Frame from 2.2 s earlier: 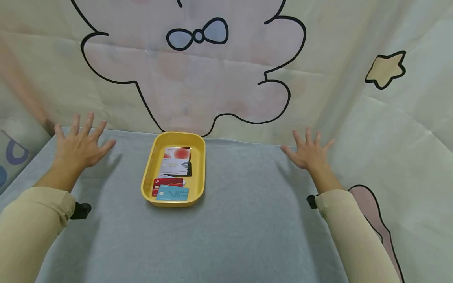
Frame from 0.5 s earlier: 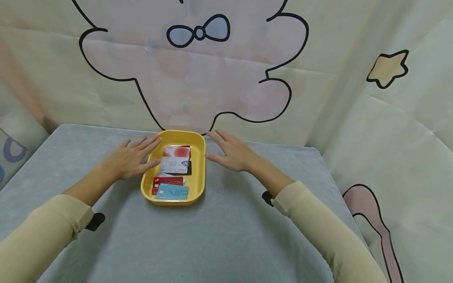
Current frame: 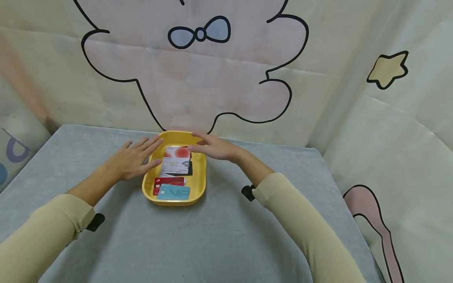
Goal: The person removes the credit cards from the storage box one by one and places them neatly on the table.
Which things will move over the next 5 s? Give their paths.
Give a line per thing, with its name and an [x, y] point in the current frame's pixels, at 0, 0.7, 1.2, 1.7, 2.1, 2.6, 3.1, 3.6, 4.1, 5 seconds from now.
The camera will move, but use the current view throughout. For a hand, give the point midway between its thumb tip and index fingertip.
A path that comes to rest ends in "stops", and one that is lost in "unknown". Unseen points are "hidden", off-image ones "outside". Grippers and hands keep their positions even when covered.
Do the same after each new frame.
right hand: [191, 141] [183, 142] [181, 143] stops

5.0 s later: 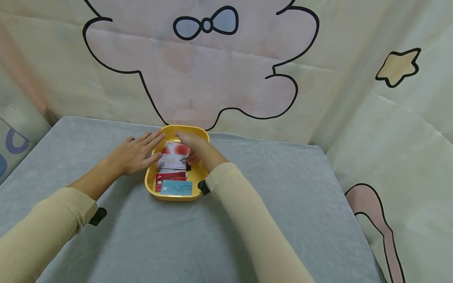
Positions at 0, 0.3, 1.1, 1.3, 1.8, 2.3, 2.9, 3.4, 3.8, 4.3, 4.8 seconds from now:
white card with dark drawing: [173, 161] [172, 161] [173, 156] [179, 148] [200, 131] [221, 127] [228, 141] [228, 147] [228, 147] [229, 148] [231, 148]
right hand: [183, 141] [183, 142] [183, 148] [189, 139] [212, 124] [232, 121] [240, 135] [239, 142] [239, 144] [238, 140] [237, 129]

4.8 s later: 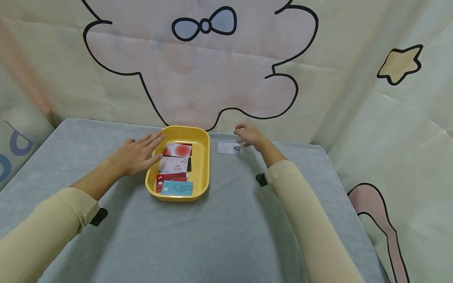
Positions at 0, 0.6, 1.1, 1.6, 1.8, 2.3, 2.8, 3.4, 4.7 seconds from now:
white card with red circles: [178, 150] [178, 150] [178, 150] [178, 150] [178, 150] [178, 150] [172, 149] [172, 151] [171, 160]
right hand: [237, 129] [211, 120] [191, 131] [185, 139] stops

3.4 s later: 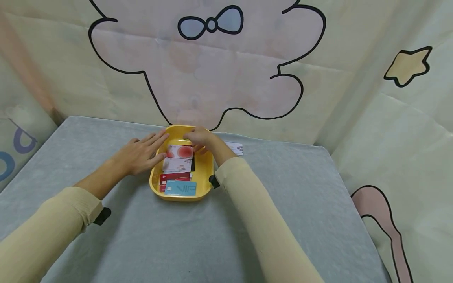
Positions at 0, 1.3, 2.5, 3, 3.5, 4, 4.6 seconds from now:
white card with red circles: [180, 152] [179, 161] [175, 157] [195, 139] [226, 131] [250, 138] [258, 149]
right hand: [188, 139] [189, 140] [188, 146] [206, 129] [238, 120] [261, 129] [268, 140]

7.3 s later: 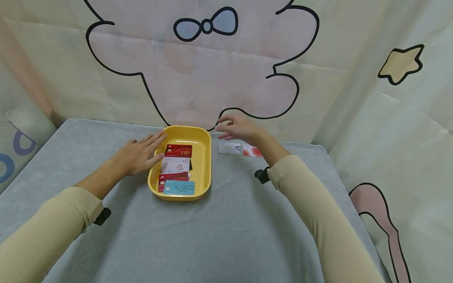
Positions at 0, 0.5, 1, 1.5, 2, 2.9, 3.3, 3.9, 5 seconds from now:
pale pink patterned card: [176, 164] [176, 164] [176, 164] [176, 164] [176, 164] [174, 164] [175, 163] [174, 159] [189, 154]
right hand: [219, 125] [201, 135] [190, 144] [183, 151] [181, 150] [181, 149] [181, 147] [183, 151] [200, 146]

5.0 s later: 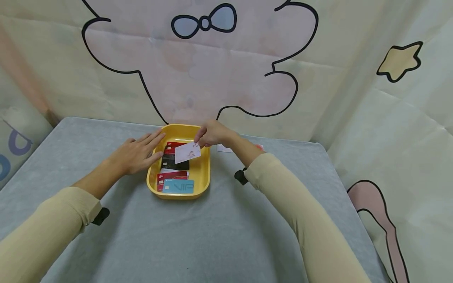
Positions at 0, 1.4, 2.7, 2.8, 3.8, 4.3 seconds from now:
pale pink patterned card: [188, 153] [227, 151] [229, 159] stops
right hand: [198, 145] [240, 147] [241, 157] [240, 157] [222, 131] [207, 125]

